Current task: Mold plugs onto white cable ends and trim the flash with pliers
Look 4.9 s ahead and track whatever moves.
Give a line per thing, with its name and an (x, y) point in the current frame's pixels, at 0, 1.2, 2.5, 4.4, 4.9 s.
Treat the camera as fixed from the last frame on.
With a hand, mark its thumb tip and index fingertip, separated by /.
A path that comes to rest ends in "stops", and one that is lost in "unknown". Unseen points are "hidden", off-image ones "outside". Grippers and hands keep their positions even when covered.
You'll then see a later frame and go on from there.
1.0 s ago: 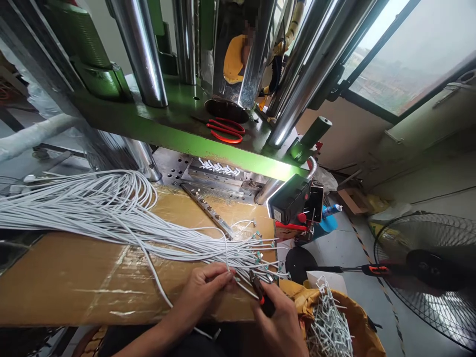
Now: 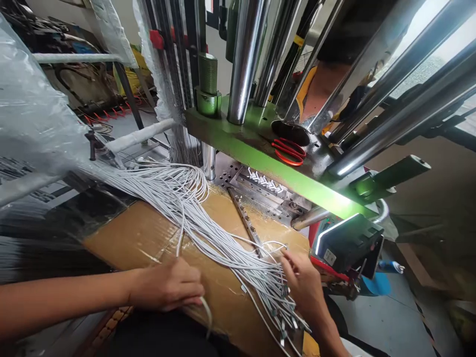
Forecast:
white plastic runner scrap: (266, 181) (260, 184) (232, 307) outside hidden
metal plug fixture bar: (263, 190) (257, 189) (253, 287) hidden hidden
left hand: (199, 300)/(204, 300) (242, 160)/(244, 160) (212, 317)/(237, 289) unknown
right hand: (287, 255)/(283, 252) (267, 195)/(278, 188) (258, 294)/(255, 315) outside unknown

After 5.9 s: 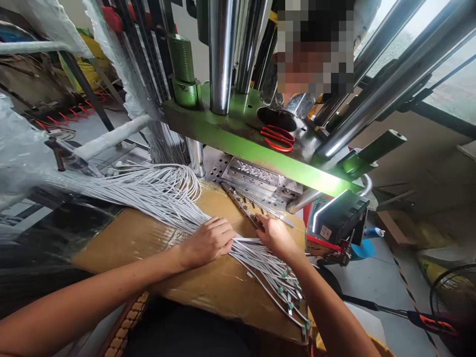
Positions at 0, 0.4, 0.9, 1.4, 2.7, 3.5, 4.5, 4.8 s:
metal plug fixture bar: (242, 206) (242, 206) (242, 206) (242, 206) hidden (233, 236) stops
small bunch of white cables: hidden (240, 227) (222, 261) (218, 290) (196, 290) (197, 267) (201, 266) (200, 264)
left hand: (230, 239)/(232, 242) (233, 230)/(232, 234) (219, 267)/(222, 273) (229, 290)/(236, 291) (216, 274)/(231, 275) (218, 251)/(221, 252) (220, 256)/(232, 254) (219, 243)/(221, 251)
right hand: (261, 231)/(255, 223) (265, 226)/(260, 217) (259, 253)/(253, 250) (248, 270)/(232, 250) unknown

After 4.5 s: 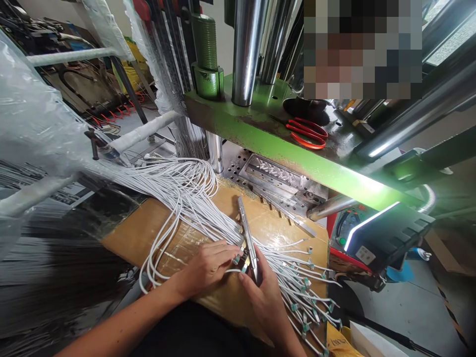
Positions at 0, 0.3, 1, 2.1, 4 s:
metal plug fixture bar: (248, 239) (247, 238) (247, 239) (247, 239) (279, 174)
small bunch of white cables: (212, 266) (211, 263) (213, 262) (213, 260) (256, 198)
left hand: (231, 257)/(244, 257) (231, 244)/(233, 252) (229, 241)/(241, 240) (229, 230)/(236, 230) (267, 168)/(261, 165)
right hand: (244, 273)/(252, 243) (244, 273)/(252, 244) (243, 272)/(251, 243) (243, 273)/(249, 243) (289, 182)/(292, 178)

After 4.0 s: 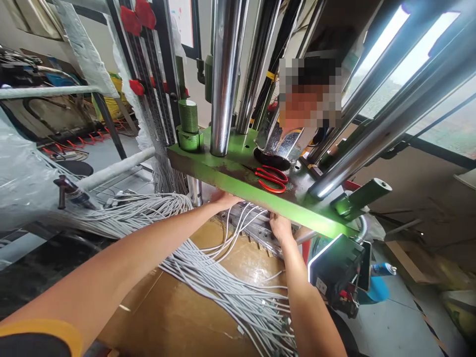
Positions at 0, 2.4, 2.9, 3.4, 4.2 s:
small bunch of white cables: (237, 230) (228, 237) stops

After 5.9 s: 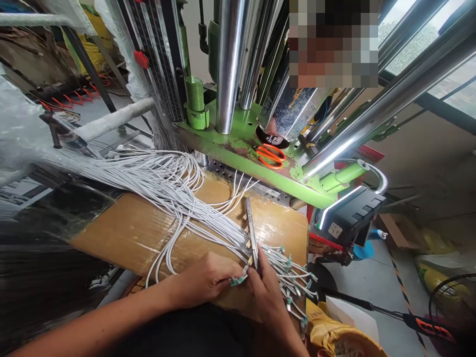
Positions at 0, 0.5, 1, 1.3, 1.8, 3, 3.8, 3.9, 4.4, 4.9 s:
metal plug fixture bar: (251, 233) (251, 236) (251, 239) (251, 240) (251, 239) (252, 239) (252, 239) (252, 238) (260, 241) (260, 241)
small bunch of white cables: (208, 285) (212, 284) (206, 265) (208, 267) (212, 265) (213, 259) (213, 260) (213, 259) (218, 261) (220, 258)
left hand: (235, 277)/(246, 282) (234, 276)/(247, 282) (235, 248)/(231, 256) (236, 251)/(237, 248) (233, 258)/(244, 261) (239, 238)/(241, 237) (237, 235)/(245, 233) (235, 233)/(243, 220) (231, 221)/(225, 211) (246, 227)/(250, 233)
right hand: (252, 268)/(253, 245) (250, 269)/(255, 243) (243, 272)/(255, 243) (244, 273)/(254, 243) (245, 274)/(254, 243) (246, 273)/(253, 242) (244, 271)/(253, 242) (244, 270)/(253, 242) (254, 273)/(261, 245) (254, 273)/(260, 245)

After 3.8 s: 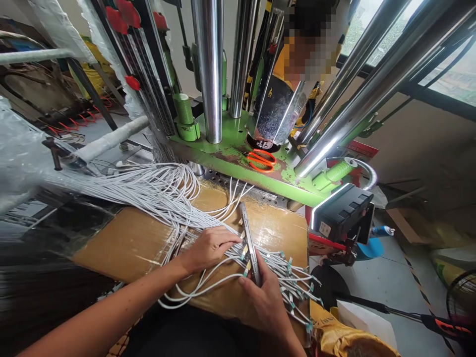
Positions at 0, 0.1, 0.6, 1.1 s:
left hand: (234, 241)/(242, 238) (231, 239)/(239, 225) (225, 227)/(220, 217) (243, 232)/(247, 238)
right hand: (242, 277)/(251, 247) (242, 276)/(252, 247) (253, 278)/(260, 250) (253, 279)/(259, 250)

